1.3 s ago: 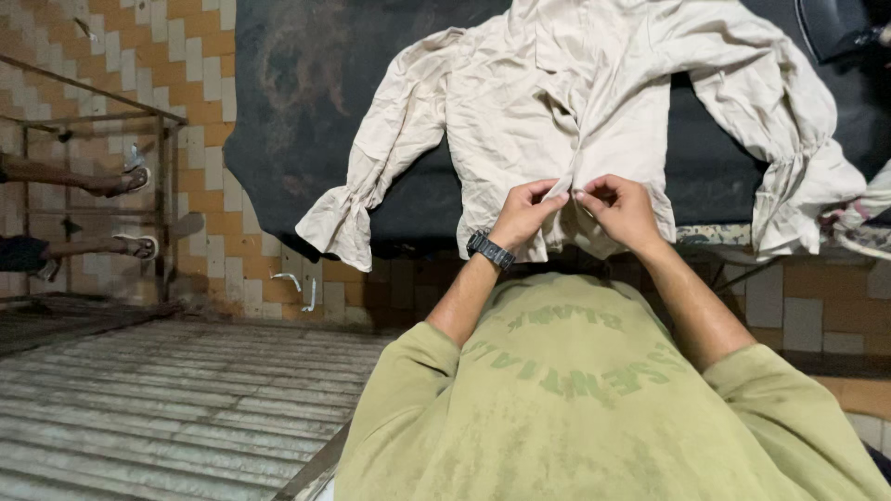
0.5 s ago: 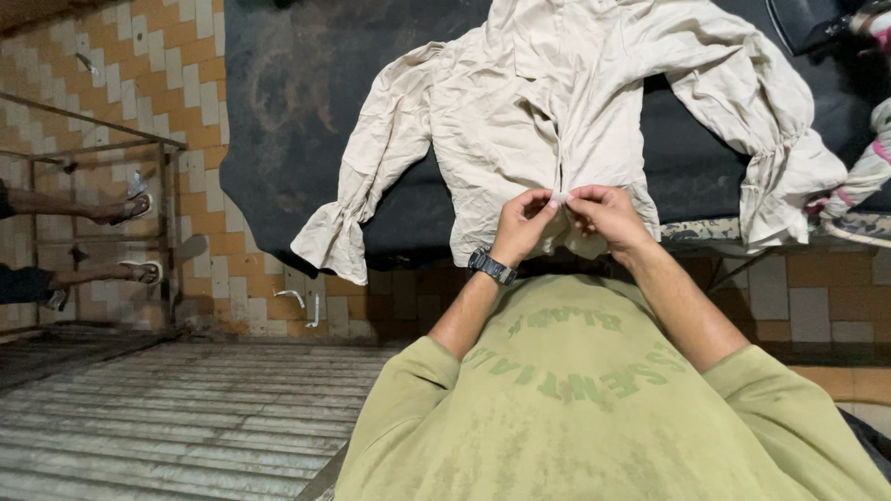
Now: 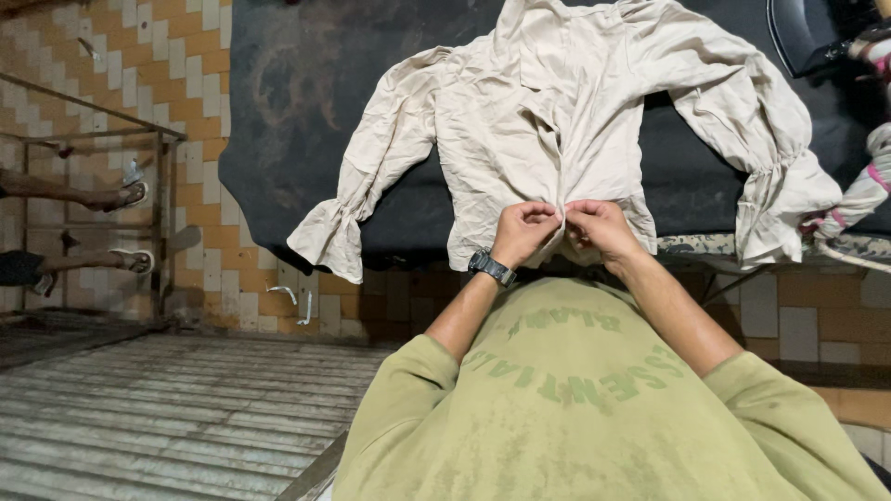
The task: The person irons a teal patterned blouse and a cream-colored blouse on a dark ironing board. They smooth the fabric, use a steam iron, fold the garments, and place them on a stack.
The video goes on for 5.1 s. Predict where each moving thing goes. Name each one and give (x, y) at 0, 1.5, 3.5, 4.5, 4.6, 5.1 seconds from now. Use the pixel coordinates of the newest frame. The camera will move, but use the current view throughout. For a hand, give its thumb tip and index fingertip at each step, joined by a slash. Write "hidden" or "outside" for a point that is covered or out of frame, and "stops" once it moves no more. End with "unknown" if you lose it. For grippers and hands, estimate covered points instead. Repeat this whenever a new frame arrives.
cream long-sleeved blouse: (546, 136) (547, 144) outside (557, 59) (555, 57) (547, 59)
left hand: (559, 216)/(559, 214) (491, 202)/(468, 186) (317, 85)/(318, 62) (515, 207)/(506, 192) (524, 198)/(508, 193) (454, 161)/(474, 147)
right hand: (567, 212)/(562, 216) (624, 201)/(642, 190) (850, 48)/(843, 32) (572, 170)/(583, 161) (565, 166)/(577, 161) (666, 133)/(636, 111)

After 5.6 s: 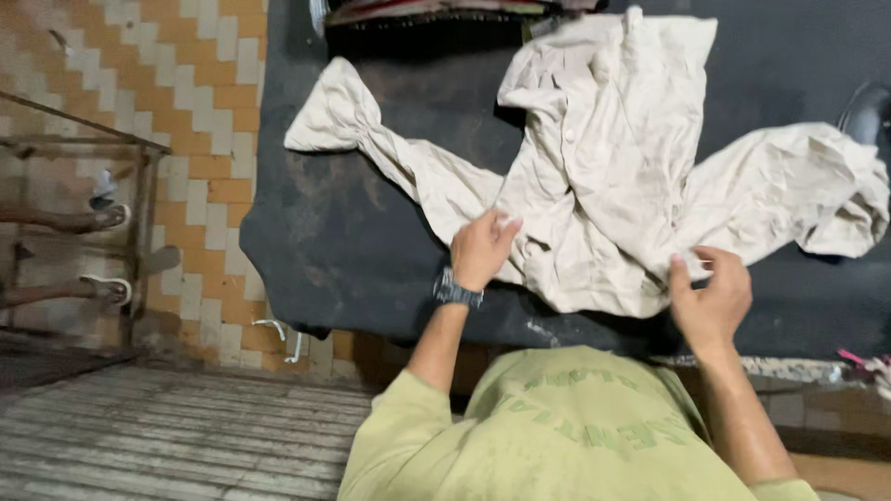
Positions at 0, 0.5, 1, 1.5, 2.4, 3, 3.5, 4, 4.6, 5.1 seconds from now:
cream long-sleeved blouse: (610, 167) (598, 171) (611, 153) (612, 153) (617, 168) (608, 171) (604, 172) (603, 175) (598, 227) (620, 254)
left hand: (517, 223)/(504, 218) (533, 121)/(522, 108) (600, 53)/(609, 39) (515, 148)/(513, 141) (580, 228)/(566, 207) (560, 267)/(563, 242) (484, 260)/(493, 243) (454, 254)/(460, 245) (343, 267)/(322, 261) (370, 134)/(363, 116)
right hand: (671, 257)/(690, 250) (559, 114)/(570, 109) (638, 109)/(645, 89) (637, 218)/(650, 212) (643, 239)/(652, 231) (599, 262)/(596, 241) (690, 258)/(687, 247) (715, 269)/(729, 249) (852, 242)/(850, 239) unknown

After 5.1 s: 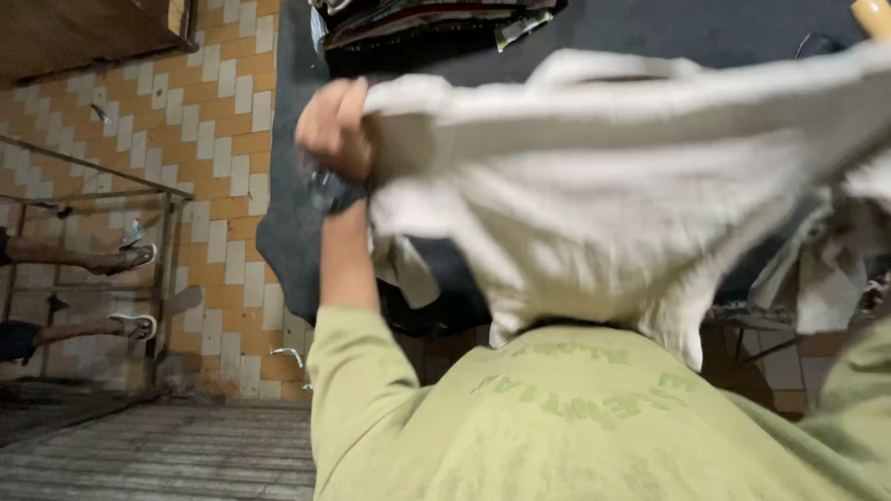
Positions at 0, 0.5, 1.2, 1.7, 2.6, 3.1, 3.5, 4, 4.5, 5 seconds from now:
cream long-sleeved blouse: (599, 181) (585, 171) (590, 200) (589, 194) (585, 177) (585, 182) (595, 185) (593, 189) (596, 188) (587, 180)
left hand: (366, 96)/(358, 79) (515, 260)/(499, 263) (516, 325)/(508, 318) (539, 188)/(524, 174) (518, 104)/(519, 92) (524, 98)/(505, 95) (441, 149)/(424, 138) (473, 148)/(491, 150) (519, 155)/(496, 154) (469, 80)/(468, 80)

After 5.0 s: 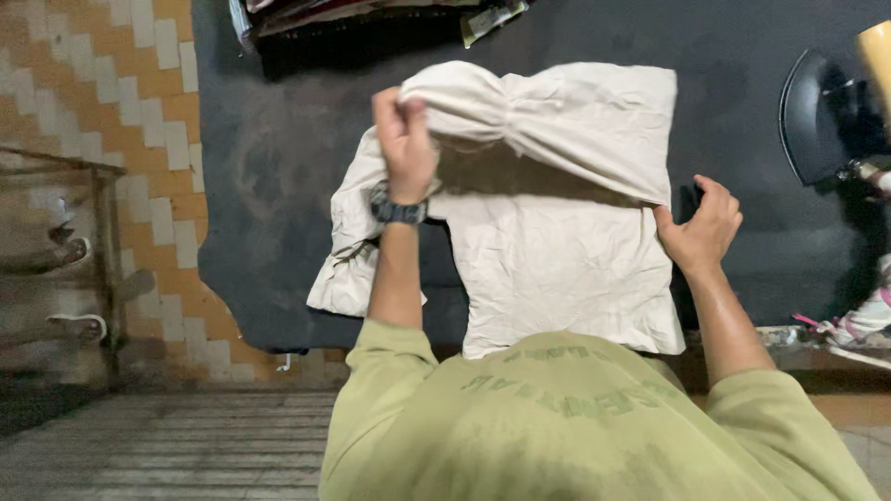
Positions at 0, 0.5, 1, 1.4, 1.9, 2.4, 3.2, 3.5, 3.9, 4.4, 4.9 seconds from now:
cream long-sleeved blouse: (557, 209) (557, 212) (552, 206) (552, 207) (556, 216) (561, 212) (557, 210) (554, 239) (567, 226) (574, 217) (569, 216)
left hand: (424, 105)/(423, 102) (422, 214)/(399, 210) (421, 214)/(397, 204) (405, 201)/(405, 190) (583, 229)/(581, 198) (508, 200)/(503, 182) (347, 262)/(313, 251) (320, 192)/(242, 211) (473, 141)/(473, 127) (453, 131)/(441, 121) (520, 206)/(505, 153)
right hand: (660, 208)/(698, 183) (665, 134)/(670, 118) (650, 113)/(673, 84) (589, 168)/(599, 130) (621, 127)/(581, 139) (614, 128)/(624, 119) (601, 228)/(619, 204) (645, 212)/(656, 196) (738, 208)/(684, 193) (755, 157)/(767, 147) (728, 183)/(729, 195)

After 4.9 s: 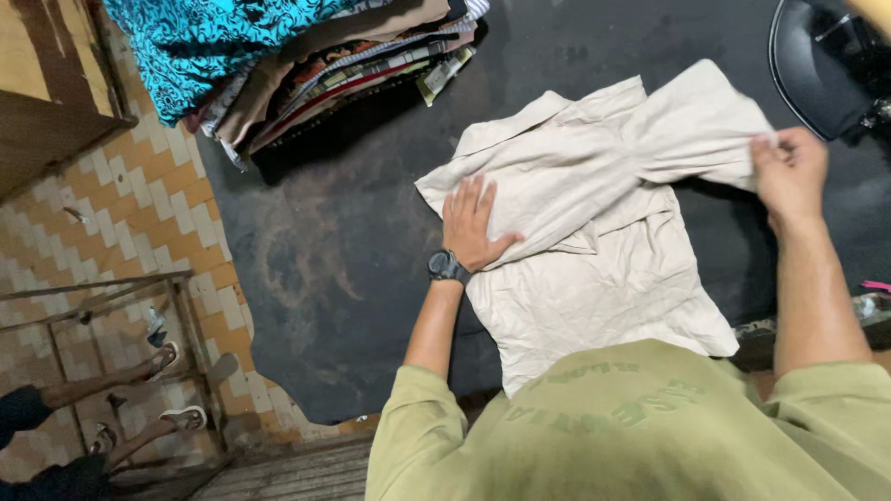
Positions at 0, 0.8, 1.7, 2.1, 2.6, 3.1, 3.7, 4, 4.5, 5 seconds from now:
cream long-sleeved blouse: (578, 225) (570, 225) (572, 229) (575, 231) (570, 243) (575, 238) (571, 247) stops
black steam iron with wooden handle: (828, 67) (828, 67) (724, 83) (684, 89) (502, 133) (609, 145) (453, 202) (449, 249) (547, 196) (527, 253)
left hand: (522, 232)/(492, 186) (625, 224)/(614, 152) (497, 276)/(460, 256) (488, 267)/(470, 266) (485, 267)/(466, 267) (483, 266)/(471, 274) (464, 275)/(463, 281) (448, 283)/(430, 272) stops
right hand: (744, 143)/(751, 155) (632, 179)/(635, 158) unknown

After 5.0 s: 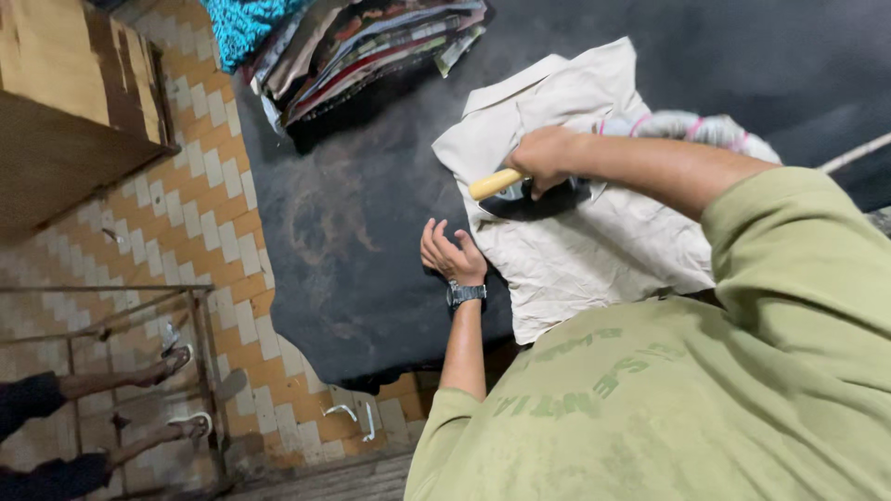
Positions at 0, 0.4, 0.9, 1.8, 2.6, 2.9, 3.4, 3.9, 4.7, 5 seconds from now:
cream long-sleeved blouse: (571, 202) (571, 202) (571, 202) (542, 127) (548, 128) (553, 124) (557, 123) (549, 126) (531, 129) (548, 131)
black steam iron with wooden handle: (529, 192) (607, 114) (791, 29) (791, 29) (791, 29) (791, 29) (791, 29) (785, 54) (590, 60) (491, 117)
left hand: (459, 229)/(443, 221) (462, 226)/(449, 219) (474, 249)/(476, 234) (462, 167)/(459, 183) (447, 131)/(438, 134) (458, 141)/(443, 134) (505, 144)/(494, 122) (477, 222)/(464, 221) (477, 210)/(468, 214) (472, 210)/(467, 212)
right hand: (543, 201)/(530, 178) (615, 134)/(613, 96) (724, 73)/(726, 50) (629, 91)/(640, 94) (628, 36)/(639, 42) (642, 50)/(649, 46) (632, 70)/(645, 38) (780, 42)/(819, 25) (592, 43)/(619, 21) (499, 119)/(500, 79)

